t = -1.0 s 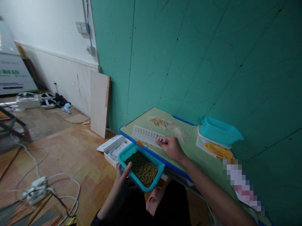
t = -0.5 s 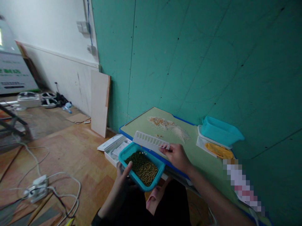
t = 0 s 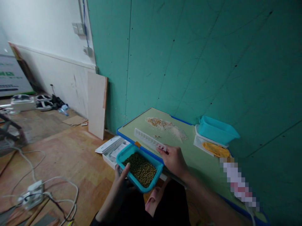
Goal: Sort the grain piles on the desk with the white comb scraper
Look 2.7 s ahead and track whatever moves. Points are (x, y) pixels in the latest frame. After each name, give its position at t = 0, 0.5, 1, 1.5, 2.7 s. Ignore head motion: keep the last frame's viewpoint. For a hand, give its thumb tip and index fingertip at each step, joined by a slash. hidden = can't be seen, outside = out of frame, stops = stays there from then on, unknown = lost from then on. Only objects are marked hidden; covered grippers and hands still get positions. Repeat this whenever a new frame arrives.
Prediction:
white comb scraper: (150, 141) (156, 128) (160, 127) (157, 129) (152, 131)
right hand: (158, 148)/(154, 151) (162, 134)/(161, 134) (163, 130)/(166, 130) (162, 131)/(164, 131) (157, 134)/(159, 134)

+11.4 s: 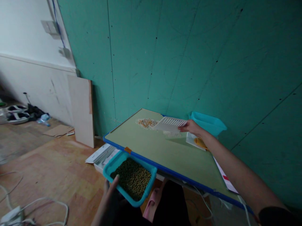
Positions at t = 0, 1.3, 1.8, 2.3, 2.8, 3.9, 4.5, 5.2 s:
white comb scraper: (171, 124) (144, 117) (144, 120) (142, 121) (143, 124) (143, 126) (137, 126) (137, 128)
teal tray of green and yellow beans: (130, 177) (131, 182) (132, 182) (132, 182) (132, 181) hidden hidden (123, 174)
right hand: (175, 130)/(176, 126) (149, 121)/(151, 120) (149, 124)/(150, 123) (147, 124)/(149, 123) (147, 128)/(148, 126) (150, 129)/(150, 127) (145, 130)/(144, 130) (144, 132)/(143, 132)

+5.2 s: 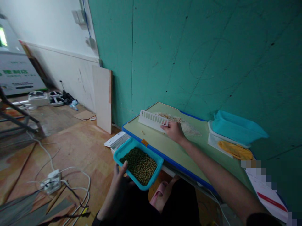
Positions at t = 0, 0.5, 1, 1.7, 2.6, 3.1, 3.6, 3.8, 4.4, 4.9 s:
white comb scraper: (154, 121) (153, 122) (149, 126) (169, 127) (163, 142) (157, 140) (164, 121) (161, 121) (159, 120) (156, 123)
right hand: (161, 127)/(160, 126) (160, 127)/(159, 126) (157, 130)/(156, 130) (177, 133)/(176, 134) (174, 149)/(170, 151) (167, 145)/(164, 147) (172, 126)/(170, 127) (168, 126)/(167, 126) (166, 126)/(165, 125) (162, 129)/(162, 127)

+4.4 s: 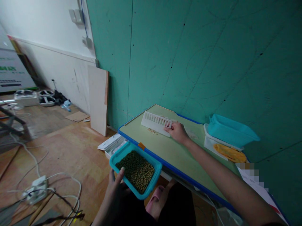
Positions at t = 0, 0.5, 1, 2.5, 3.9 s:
white comb scraper: (157, 123) (153, 125) (151, 129) (170, 155) (155, 141)
teal tray of green and yellow beans: (136, 170) (136, 170) (136, 170) (142, 176) (135, 170)
left hand: (128, 164)/(118, 162) (127, 164)/(119, 162) (127, 165)/(119, 163) (131, 170)/(123, 166) (125, 165)/(117, 163)
right hand: (164, 129)/(162, 128) (159, 132)/(160, 130) (158, 135)/(159, 134) (186, 163)/(177, 164) (164, 147)/(161, 149)

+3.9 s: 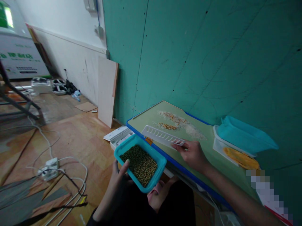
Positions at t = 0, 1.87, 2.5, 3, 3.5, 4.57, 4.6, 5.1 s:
white comb scraper: (163, 137) (163, 122) (161, 124) (163, 126) (171, 132) (198, 153) (199, 154) (183, 158)
teal tray of green and yellow beans: (140, 163) (140, 164) (141, 164) (141, 164) (142, 164) (146, 168) stops
right hand: (172, 144)/(169, 146) (169, 129)/(168, 127) (168, 132)/(168, 130) (170, 135)/(171, 133) (177, 138)/(180, 138) (208, 163)/(211, 175) (209, 165)/(209, 174) (197, 170)/(188, 170)

